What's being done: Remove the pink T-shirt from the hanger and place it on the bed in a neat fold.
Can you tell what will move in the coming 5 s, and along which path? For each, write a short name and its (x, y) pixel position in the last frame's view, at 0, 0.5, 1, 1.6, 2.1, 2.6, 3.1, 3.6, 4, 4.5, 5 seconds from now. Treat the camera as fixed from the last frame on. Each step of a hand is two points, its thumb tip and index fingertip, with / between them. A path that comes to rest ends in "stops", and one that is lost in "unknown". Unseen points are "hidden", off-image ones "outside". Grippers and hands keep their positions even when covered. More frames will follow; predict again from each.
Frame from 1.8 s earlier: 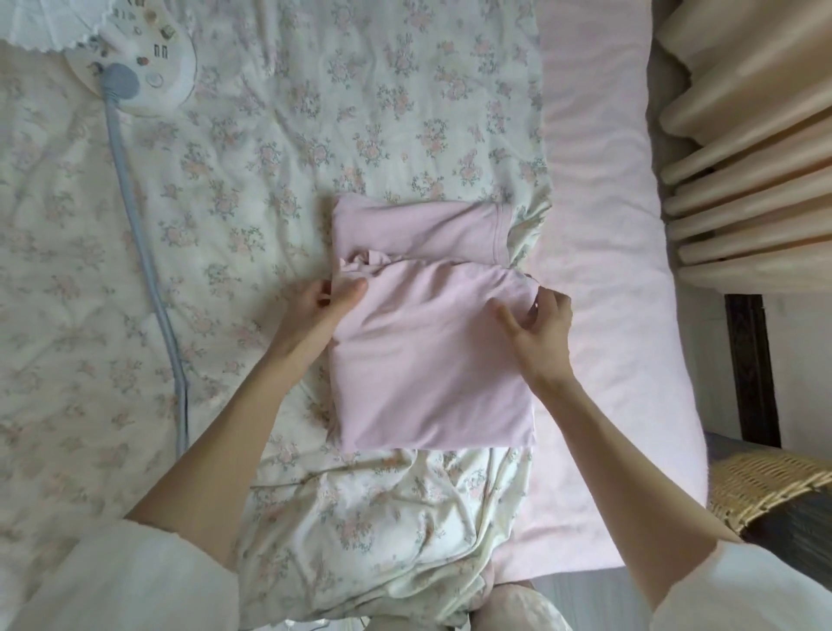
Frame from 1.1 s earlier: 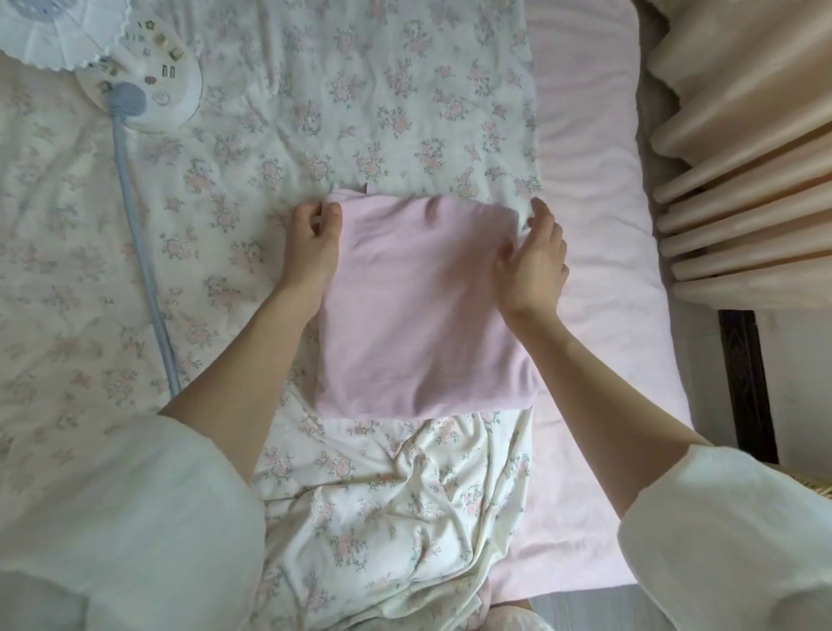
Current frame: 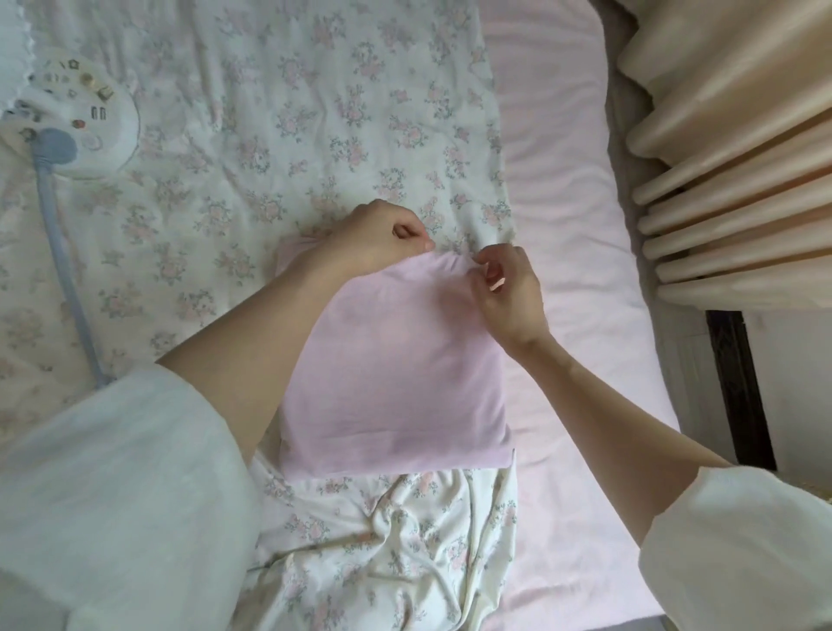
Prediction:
pink T-shirt: (394, 362) (395, 360) (393, 361) (397, 354) (395, 351) (395, 352) (393, 354) (391, 359) (388, 367) (547, 505) outside
left hand: (430, 245)/(428, 245) (418, 293)/(416, 289) (408, 244)/(407, 252) (397, 217)/(390, 224) (399, 222)/(388, 233) (328, 216)/(307, 225) (372, 295)/(366, 253) (320, 349)/(284, 329) (337, 363)/(344, 367) (493, 527)/(528, 520) outside/(798, 609)
right hand: (477, 271)/(474, 261) (470, 299)/(463, 286) (466, 267)/(463, 257) (485, 252)/(483, 259) (439, 227)/(442, 237) (433, 234)/(446, 226) (401, 289)/(391, 248) (454, 360)/(482, 320) (474, 382)/(477, 366) (636, 435)/(553, 449) outside

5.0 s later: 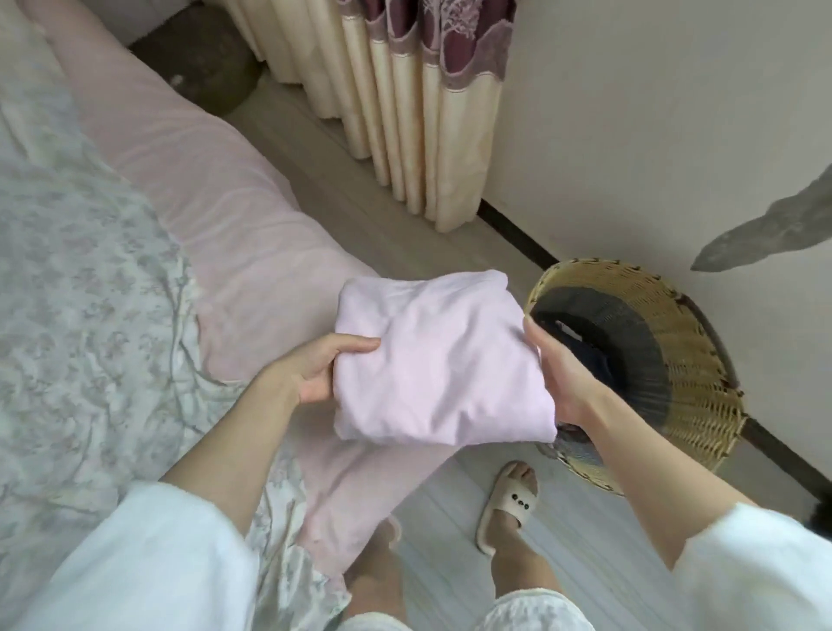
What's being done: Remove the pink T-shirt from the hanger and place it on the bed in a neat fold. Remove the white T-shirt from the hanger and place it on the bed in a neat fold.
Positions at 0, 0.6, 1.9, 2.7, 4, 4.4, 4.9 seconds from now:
pink T-shirt: (442, 360) (602, 368) (561, 380) (588, 426) stops
left hand: (387, 349)/(395, 345) (582, 336)/(559, 330) (526, 401)/(549, 361) outside unknown
right hand: (523, 315)/(489, 335) (649, 386)/(643, 392) (577, 415)/(592, 388) outside unknown

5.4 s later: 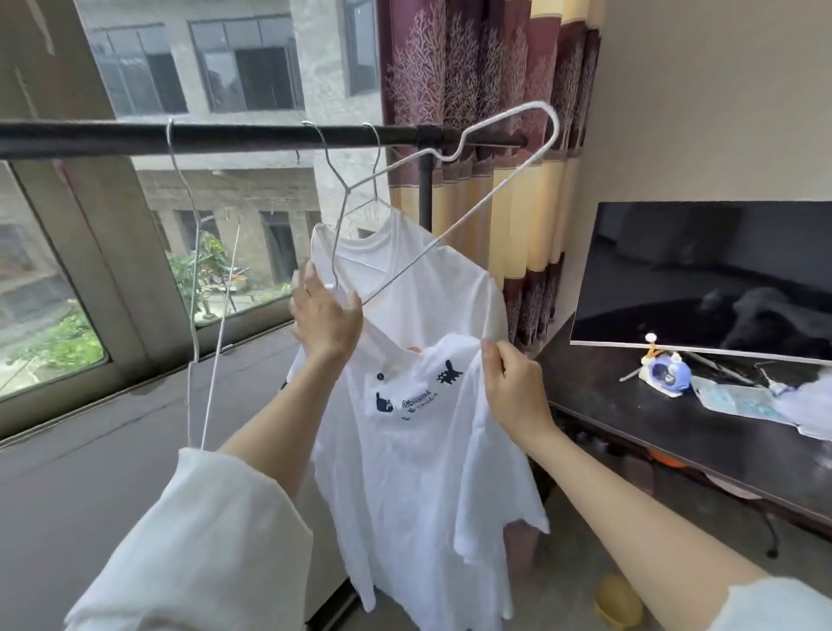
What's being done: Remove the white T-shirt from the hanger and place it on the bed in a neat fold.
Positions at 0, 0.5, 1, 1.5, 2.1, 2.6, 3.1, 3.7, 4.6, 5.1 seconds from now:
white T-shirt with black cat print: (422, 475) (444, 464) (458, 535) outside hidden hidden hidden hidden hidden hidden
white wire hanger: (406, 211) (418, 173) (363, 254) (363, 254) hidden hidden hidden hidden hidden hidden
left hand: (348, 291)/(306, 263) (349, 306)/(357, 326) (313, 409)/(323, 426) outside unknown
right hand: (485, 338)/(496, 372) (508, 324)/(515, 359) (448, 459)/(486, 464) outside unknown

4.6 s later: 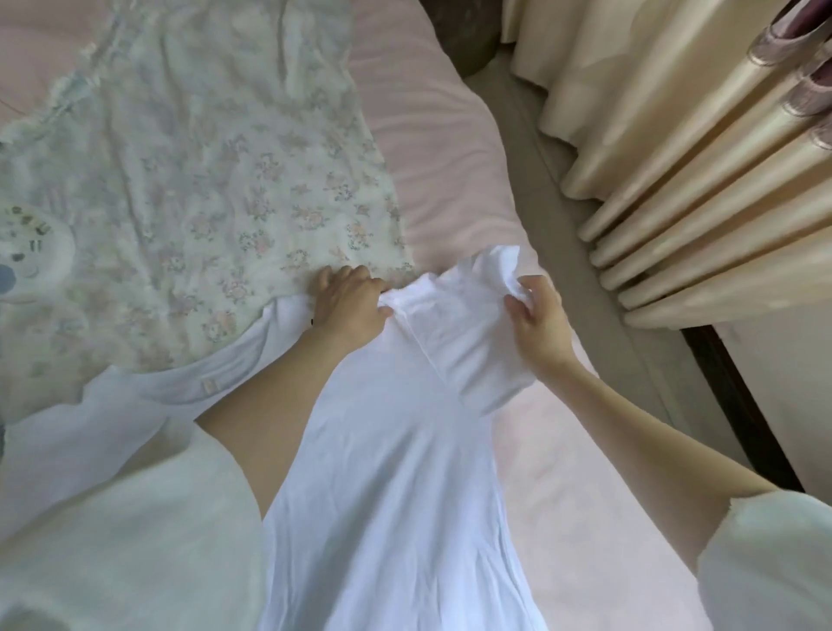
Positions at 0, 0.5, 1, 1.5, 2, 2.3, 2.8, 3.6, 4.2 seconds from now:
white T-shirt with black cat print: (377, 494) (381, 483) (331, 541) (346, 546) (326, 577) (267, 620) outside outside (225, 619)
left hand: (391, 300)/(383, 282) (406, 275)/(404, 280) (344, 299)/(351, 318) (312, 316)/(315, 320) (279, 386)/(264, 371) (22, 577)/(10, 561) (28, 571)/(28, 589) (61, 537)/(73, 535) outside
right hand: (512, 299)/(515, 287) (525, 327)/(522, 331) (384, 412)/(371, 387) (441, 481)/(397, 435) (390, 515)/(379, 472) (247, 595)/(245, 549) (169, 604)/(171, 557) (202, 519)/(188, 514) (61, 582)/(57, 526)

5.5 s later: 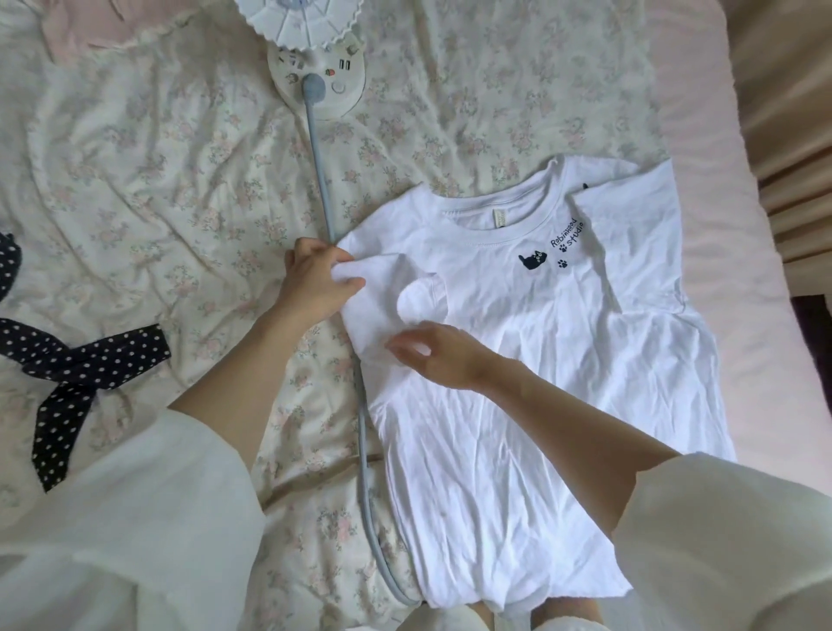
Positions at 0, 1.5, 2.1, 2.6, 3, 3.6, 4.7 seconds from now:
white T-shirt with black cat print: (539, 390) (545, 375) (553, 364) (552, 364) (539, 357) (567, 285) (561, 406)
left hand: (356, 276)/(350, 261) (441, 249)/(393, 175) (500, 235)/(470, 220) (470, 229)/(447, 198) (438, 247)/(393, 201) (435, 80)/(409, 88) (523, 502)/(514, 470)
right hand: (392, 346)/(384, 346) (615, 240)/(598, 201) (588, 217)/(595, 203) (581, 215)/(559, 207) (582, 206)/(596, 149) (678, 46)/(686, 31) (693, 430)/(651, 411)

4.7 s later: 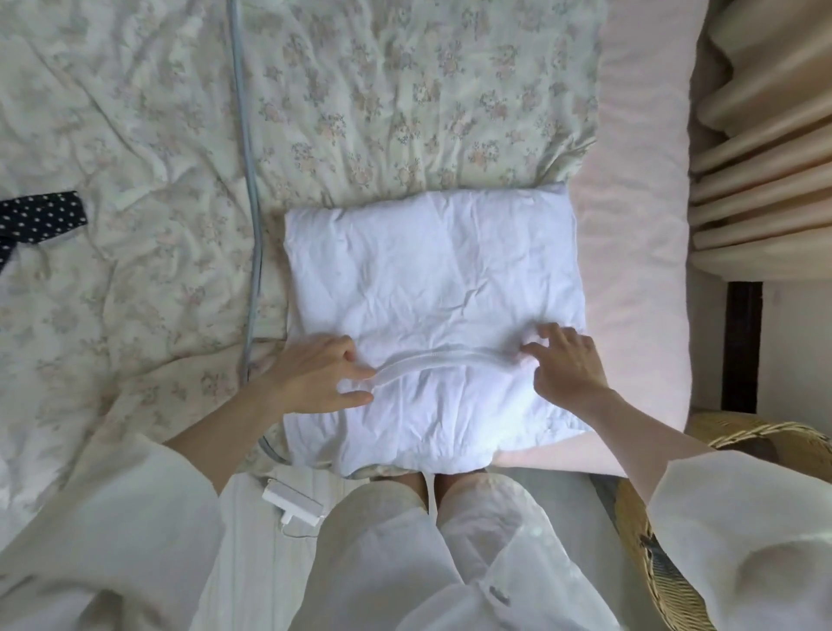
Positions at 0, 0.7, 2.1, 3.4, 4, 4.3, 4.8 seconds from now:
white T-shirt with black cat print: (435, 325) (430, 331) (453, 325) (446, 220) (434, 248) (437, 249) (430, 247)
left hand: (372, 392)/(379, 371) (276, 205)/(280, 213) (446, 192)/(435, 192) (283, 238)/(306, 216) (300, 217)/(281, 223) (277, 168)/(277, 193) (252, 161)/(267, 180)
right hand: (545, 364)/(521, 345) (475, 227)/(475, 193) (573, 175)/(577, 184) (599, 217)/(591, 207) (492, 265)/(487, 232) (427, 233)/(428, 193) (427, 231)/(430, 191)

